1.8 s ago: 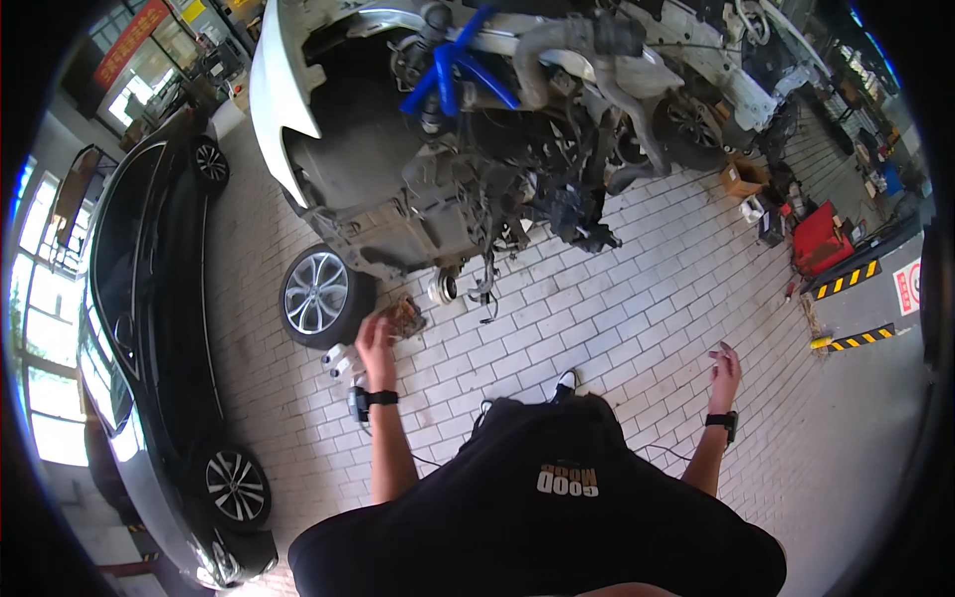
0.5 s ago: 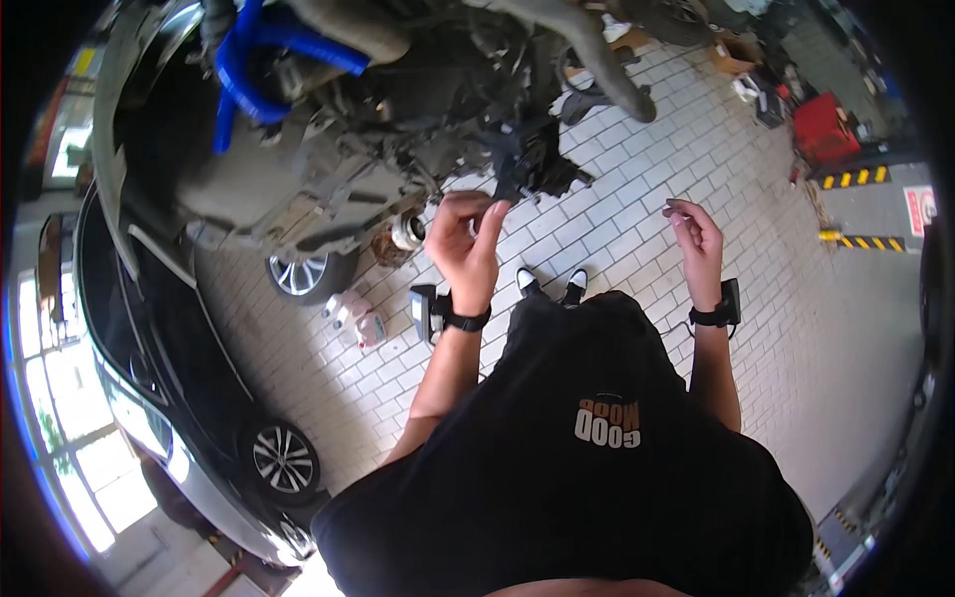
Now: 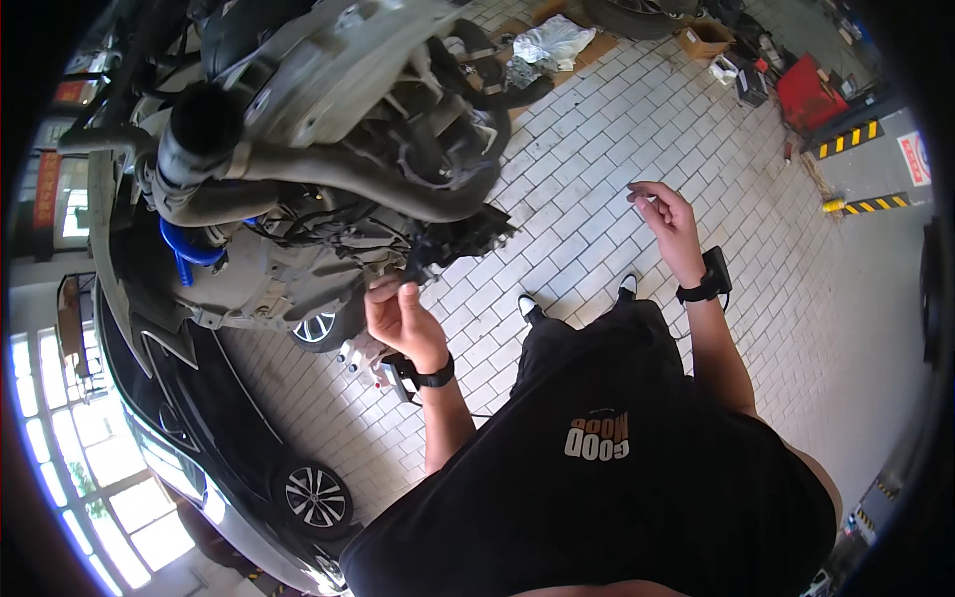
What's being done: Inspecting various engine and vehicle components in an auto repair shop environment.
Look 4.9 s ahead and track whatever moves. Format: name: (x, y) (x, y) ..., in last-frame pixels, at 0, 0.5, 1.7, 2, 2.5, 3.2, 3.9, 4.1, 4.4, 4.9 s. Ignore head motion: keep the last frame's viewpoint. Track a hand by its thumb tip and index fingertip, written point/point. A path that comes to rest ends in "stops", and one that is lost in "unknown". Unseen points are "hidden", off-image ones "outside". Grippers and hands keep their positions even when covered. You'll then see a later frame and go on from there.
left hand: (407, 284)/(402, 291) (430, 287)/(436, 271) (527, 126)/(525, 118) (524, 131)/(522, 123) (521, 132)/(520, 123) (515, 130)/(517, 128) (512, 138)/(511, 136) (513, 143)/(508, 142) (554, 155)/(538, 143) (599, 81)/(601, 78)
right hand: (640, 201)/(633, 188) (736, 159)/(728, 152) (605, 83)/(592, 80) (560, 95)/(548, 95) (498, 119)/(474, 101) (502, 109)/(477, 89) (499, 120)/(473, 100) (506, 116)/(475, 84) (568, 79)/(544, 70) (654, 35)/(641, 26)

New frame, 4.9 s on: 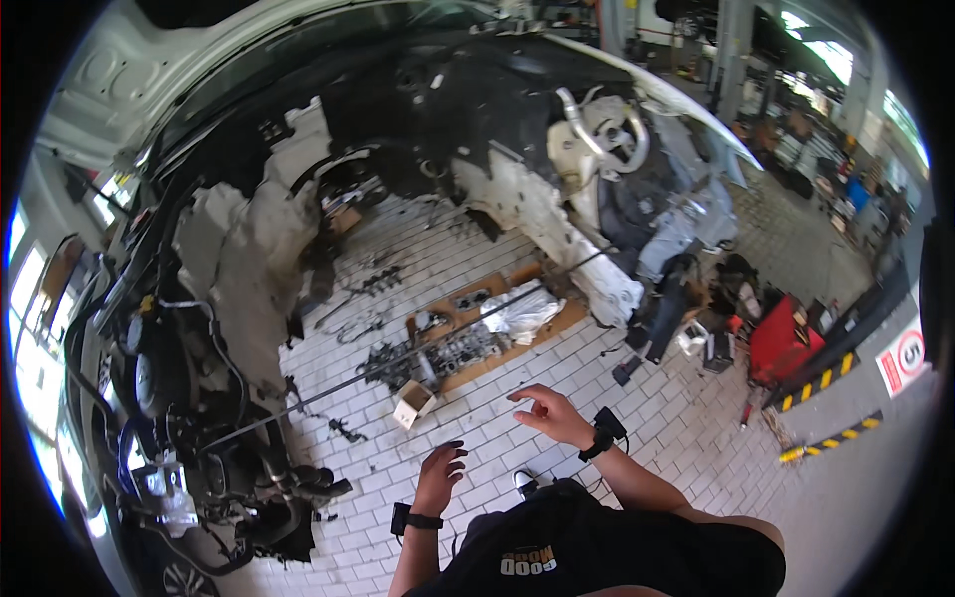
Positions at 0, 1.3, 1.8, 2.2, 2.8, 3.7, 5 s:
left hand: (451, 454)/(460, 447) (637, 461)/(643, 458) (581, 525)/(585, 517) (502, 594)/(504, 584) outside outside (129, 521)/(133, 520)
right hand: (518, 421)/(514, 405) (748, 457)/(747, 448) (713, 454)/(709, 446) (614, 540)/(605, 532) outside (179, 553)/(178, 552) (113, 452)/(113, 449)

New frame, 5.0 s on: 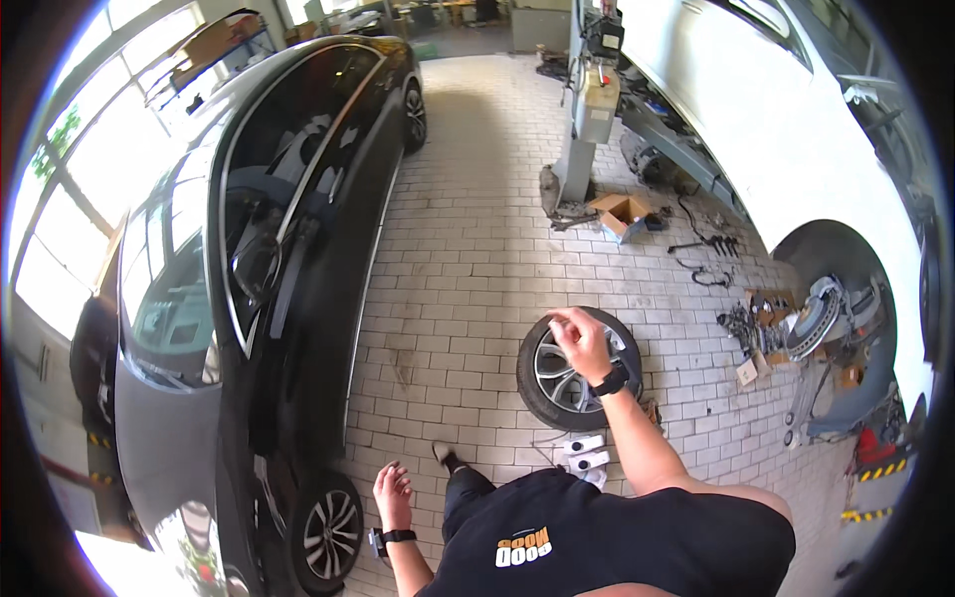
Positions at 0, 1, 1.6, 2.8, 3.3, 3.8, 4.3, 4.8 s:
left hand: (391, 470)/(396, 463) (445, 204)/(450, 208) (502, 147)/(507, 151) (557, 136)/(558, 142) (578, 149)/(579, 156) (591, 144)/(592, 150) (594, 136)/(596, 141) (602, 137)/(605, 141)
right hand: (559, 325)/(557, 317) (601, 243)/(608, 244) (571, 173)/(577, 174) (599, 184)/(603, 187) (625, 223)/(627, 228) (641, 184)/(643, 188) (664, 159)/(665, 161) (680, 162)/(680, 165)

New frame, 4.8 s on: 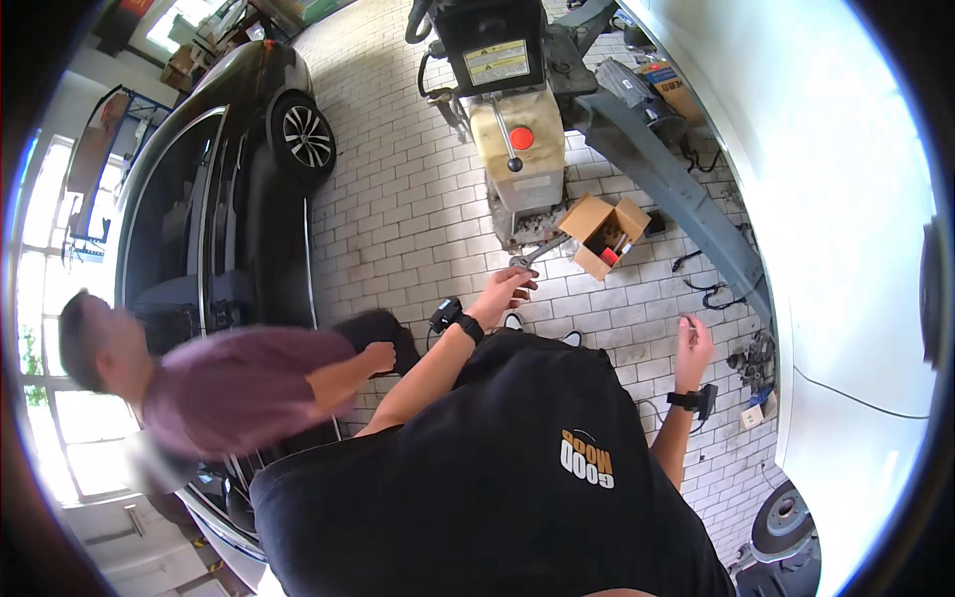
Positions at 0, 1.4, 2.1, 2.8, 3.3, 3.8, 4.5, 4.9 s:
left hand: (528, 277)/(536, 279) (524, 262)/(531, 265) (549, 259)/(555, 264) (562, 330)/(563, 337) (517, 458)/(514, 458) (444, 554)/(441, 550) outside (543, 594)/(539, 594)
right hand: (684, 322)/(685, 318) (671, 312)/(671, 308) (694, 327)/(696, 324) (494, 533)/(499, 537) (378, 539)/(381, 539) (331, 553)/(334, 552) outside outside

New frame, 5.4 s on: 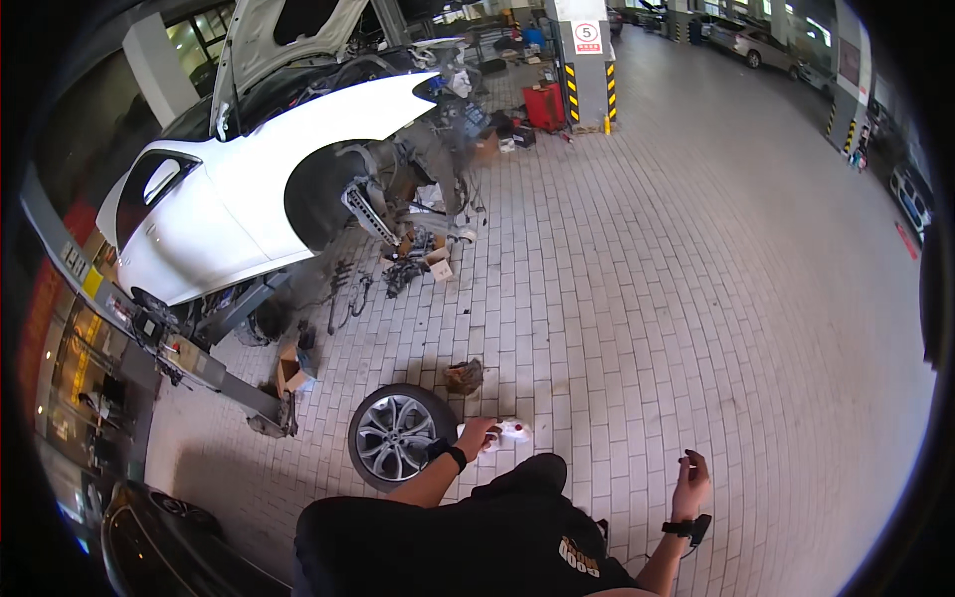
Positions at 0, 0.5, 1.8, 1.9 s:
left hand: (494, 420)/(499, 423) (581, 343)/(585, 348) (576, 202)/(578, 205) (575, 200)/(576, 202)
right hand: (687, 461)/(689, 452) (721, 352)/(722, 348) (649, 141)/(646, 142) (648, 140)/(645, 142)

